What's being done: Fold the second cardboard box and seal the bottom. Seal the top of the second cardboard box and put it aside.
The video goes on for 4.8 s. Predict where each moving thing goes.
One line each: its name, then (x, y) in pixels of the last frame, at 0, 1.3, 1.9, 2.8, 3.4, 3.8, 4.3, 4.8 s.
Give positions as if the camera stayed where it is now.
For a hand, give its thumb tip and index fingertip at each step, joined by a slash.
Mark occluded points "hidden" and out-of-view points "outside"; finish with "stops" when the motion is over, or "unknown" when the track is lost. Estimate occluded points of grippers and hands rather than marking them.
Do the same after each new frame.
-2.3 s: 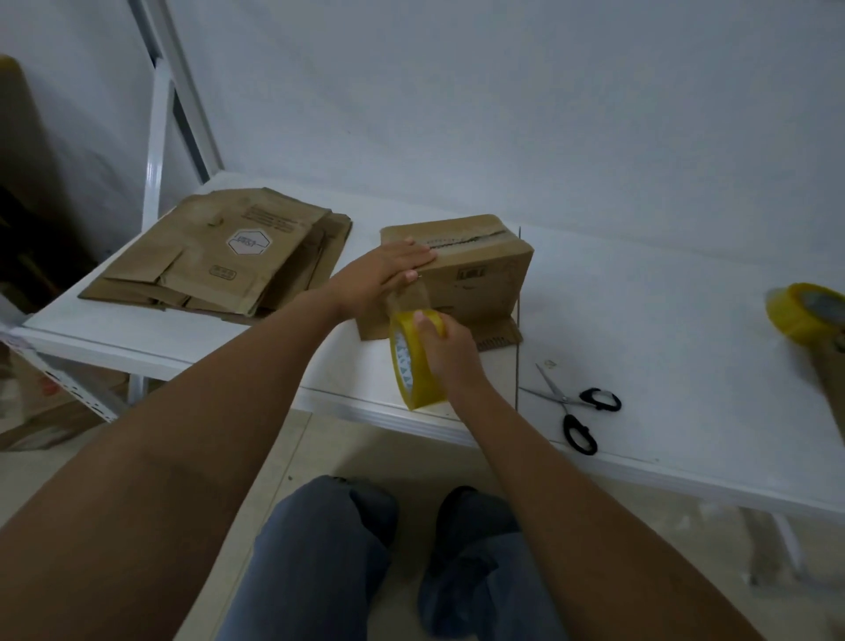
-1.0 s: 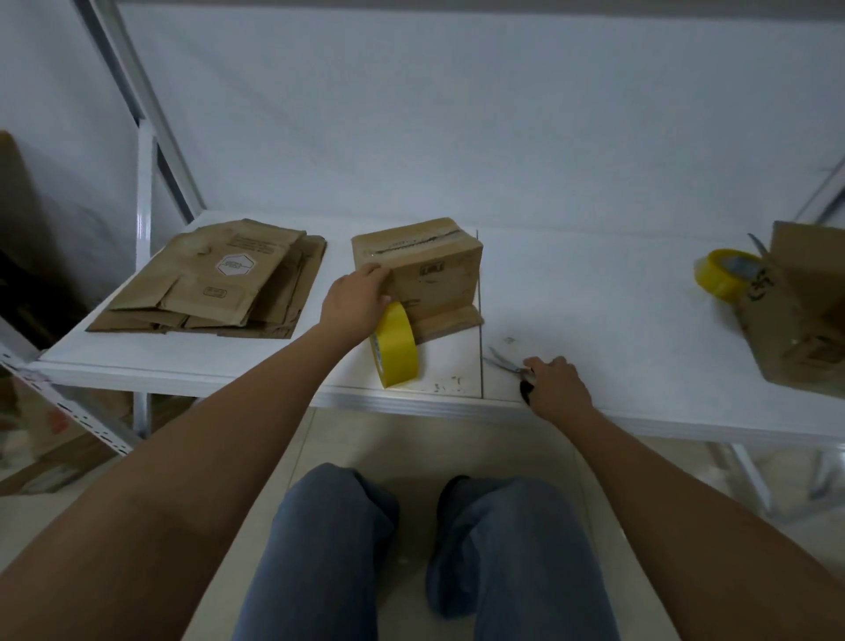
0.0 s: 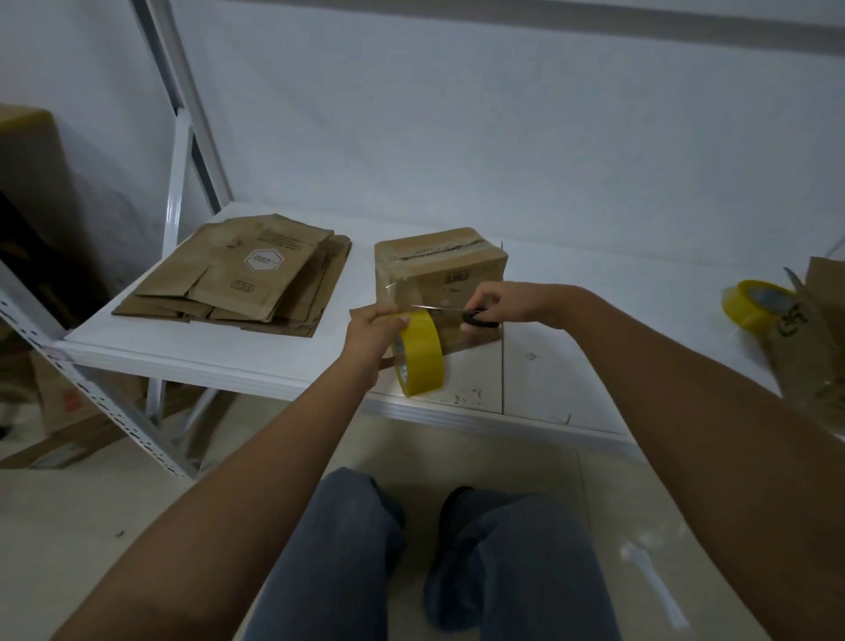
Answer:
yellow tape roll: (419, 353) (406, 357) (401, 364) (440, 399) (436, 432) (438, 407) (429, 373) (483, 370)
black-handled scissors: (462, 313) (446, 303) (441, 313) (547, 385) stops
left hand: (406, 317)/(398, 310) (399, 316)/(399, 318) (404, 314)/(402, 318) (439, 361)/(442, 343) (437, 415)/(435, 360) (436, 399)/(419, 341) (447, 378)/(407, 316) (463, 349)/(446, 319)
right hand: (464, 328)/(470, 335) (444, 312)/(444, 313) (430, 323)/(438, 328) (505, 361)/(503, 358) (462, 364)/(455, 374) (446, 372)/(450, 376) (463, 335)/(468, 345) (478, 383)/(488, 338)

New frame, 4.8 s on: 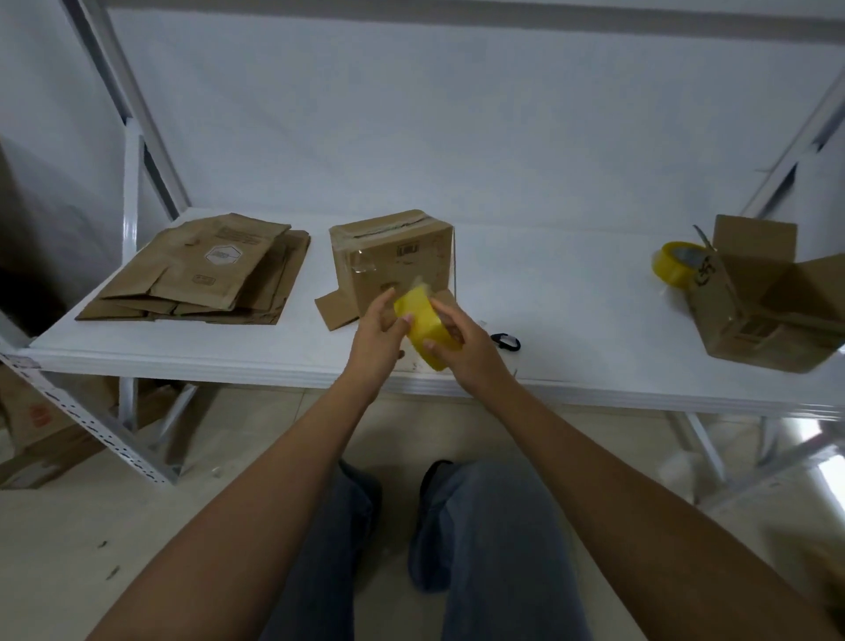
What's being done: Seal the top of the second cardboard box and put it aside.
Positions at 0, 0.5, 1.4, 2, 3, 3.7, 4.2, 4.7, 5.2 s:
small brown cardboard box: (392, 263) (392, 263) (375, 284) (381, 286) (358, 290) (355, 289) (364, 285) (360, 290) (360, 290)
yellow tape roll: (426, 328) (504, 299) stops
left hand: (408, 311)/(393, 288) (421, 343)/(412, 318) (337, 282)/(344, 298) (349, 293)/(347, 251) (340, 290)/(354, 272) (340, 297)/(351, 277) (352, 293)/(356, 275) (318, 289)/(341, 274) (335, 301)/(347, 281)
right hand: (424, 341)/(430, 301) (493, 319)/(488, 288) (367, 238)/(364, 221) (361, 255)/(356, 245) (351, 304)/(358, 269) (335, 299)/(355, 275) (357, 282)/(369, 267) (377, 273)/(362, 265) (375, 273)/(360, 267)

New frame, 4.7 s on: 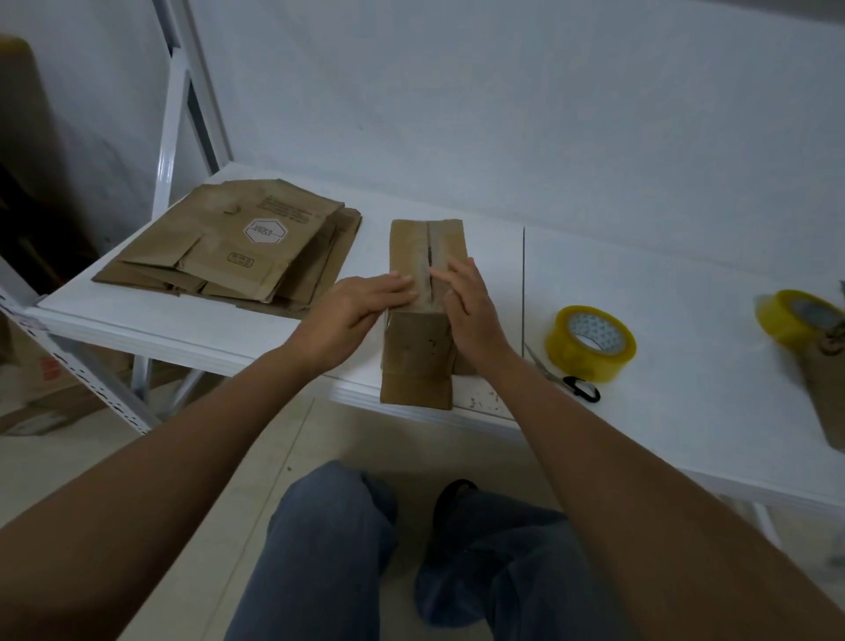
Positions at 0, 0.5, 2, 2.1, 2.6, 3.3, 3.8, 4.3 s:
small brown cardboard box: (424, 304) (424, 305) (426, 292) (421, 297) (417, 334) (467, 299) (478, 299) (477, 307)
yellow tape roll: (590, 344) (590, 344) (590, 344) (590, 344) (590, 344) (593, 341) (591, 377) (529, 499)
left hand: (377, 300)/(409, 285) (396, 318)/(413, 295) (362, 276)/(374, 249) (370, 281)/(381, 252) (411, 354)/(428, 299) (492, 312)/(494, 276) (539, 292)/(546, 279) (496, 404)/(504, 407)
right hand: (451, 289)/(431, 274) (446, 287)/(428, 275) (405, 311)/(447, 286) (417, 314)/(444, 283) (483, 307)/(467, 258) (572, 363)/(581, 326) (574, 378)/(621, 331) (509, 500)/(571, 439)

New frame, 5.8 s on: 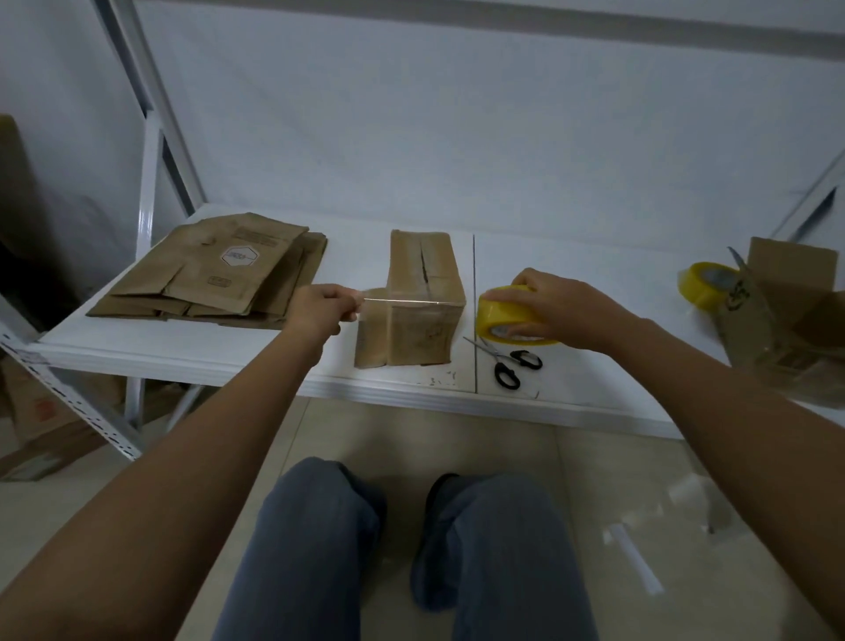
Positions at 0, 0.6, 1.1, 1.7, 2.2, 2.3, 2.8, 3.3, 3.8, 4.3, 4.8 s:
small brown cardboard box: (422, 299) (422, 299) (422, 299) (422, 299) (396, 278) (391, 274) (401, 268) (427, 280) (432, 265) stops
yellow tape roll: (512, 316) (501, 306) (492, 314) (482, 315) (450, 336) (433, 339) (424, 334) (411, 344) (407, 318) (412, 339) (413, 338)
left hand: (354, 299)/(362, 302) (353, 288)/(355, 297) (353, 295)/(358, 304) (374, 311)/(364, 301) (401, 303)/(395, 273) (385, 303)/(381, 276) (405, 284)/(396, 265) (400, 290)/(411, 273) (397, 267)/(411, 254) (396, 261)/(411, 250) (408, 277)/(411, 253)
right hand: (503, 328)/(485, 288) (490, 316)/(464, 282) (481, 320)/(454, 289) (472, 319)/(450, 287) (426, 319)/(415, 288) (409, 318)/(402, 288) (419, 313)/(437, 281) (406, 331)/(421, 294) (406, 299)/(411, 293) (399, 294)/(411, 301) (421, 294)/(410, 288)

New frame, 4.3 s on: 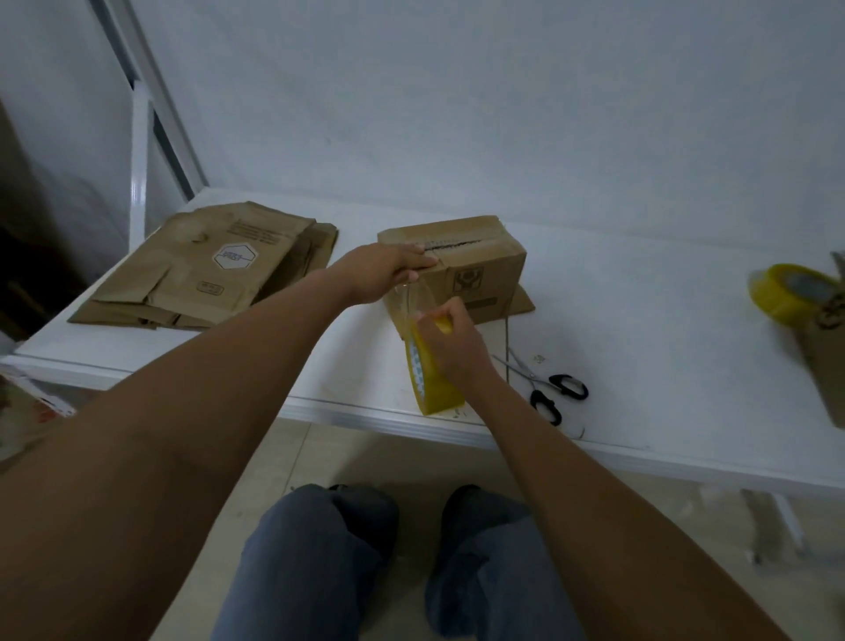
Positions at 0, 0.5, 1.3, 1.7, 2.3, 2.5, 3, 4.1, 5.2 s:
yellow tape roll: (434, 366) (435, 365) (436, 367) (436, 367) (440, 367) (439, 369) (420, 381) (406, 381) (408, 400)
black-handled scissors: (541, 387) (541, 387) (538, 392) (520, 355) (490, 319) (486, 318) (463, 317) (453, 326) (477, 366)
left hand: (416, 268)/(434, 254) (431, 289)/(434, 259) (432, 311)/(422, 259) (436, 306)/(418, 275) (425, 325)/(402, 324) (424, 330)/(421, 327) (411, 331)/(413, 331) (405, 329)/(412, 325) (405, 354)/(414, 338)
right hand: (419, 311)/(434, 319) (446, 314)/(432, 304) (542, 401)/(552, 388) (515, 371)/(529, 353) (474, 339)/(483, 332) (470, 332)/(477, 327) (450, 333)/(457, 331) (436, 341)/(449, 337) (479, 384)/(494, 354)

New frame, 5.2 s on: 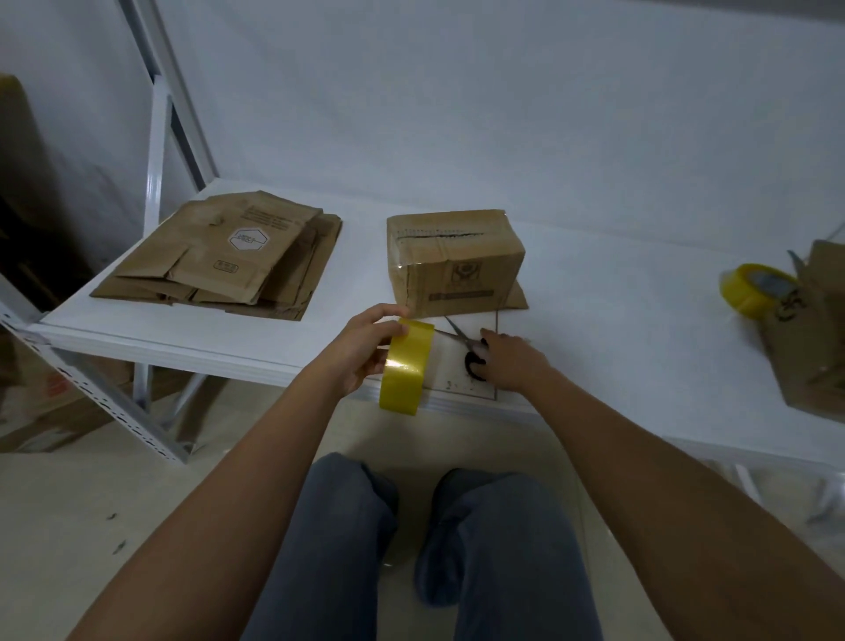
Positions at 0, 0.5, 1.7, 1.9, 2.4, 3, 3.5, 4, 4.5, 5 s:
small brown cardboard box: (454, 260) (454, 260) (454, 260) (454, 260) (454, 260) (454, 260) (450, 264) (452, 265) (424, 257) (395, 262)
yellow tape roll: (407, 366) (421, 409) (426, 395) (436, 383) (517, 363) (584, 361) (580, 339) stops
left hand: (404, 326)/(413, 313) (425, 368)/(430, 342) (445, 392)/(405, 334) (446, 379)/(407, 329) (452, 365)/(457, 354) (448, 384)/(452, 357) (398, 250)/(392, 214) (420, 268)/(412, 236) (417, 277)/(409, 260) (355, 256)/(360, 241)
right hand: (470, 361)/(485, 335) (443, 352)/(437, 342) (453, 340)/(497, 312) (467, 359)/(484, 333) (514, 375)/(517, 332) (545, 365)/(551, 336) (449, 239)/(451, 223) (441, 243)/(442, 230) (432, 248)/(422, 234) (407, 247)/(394, 237)

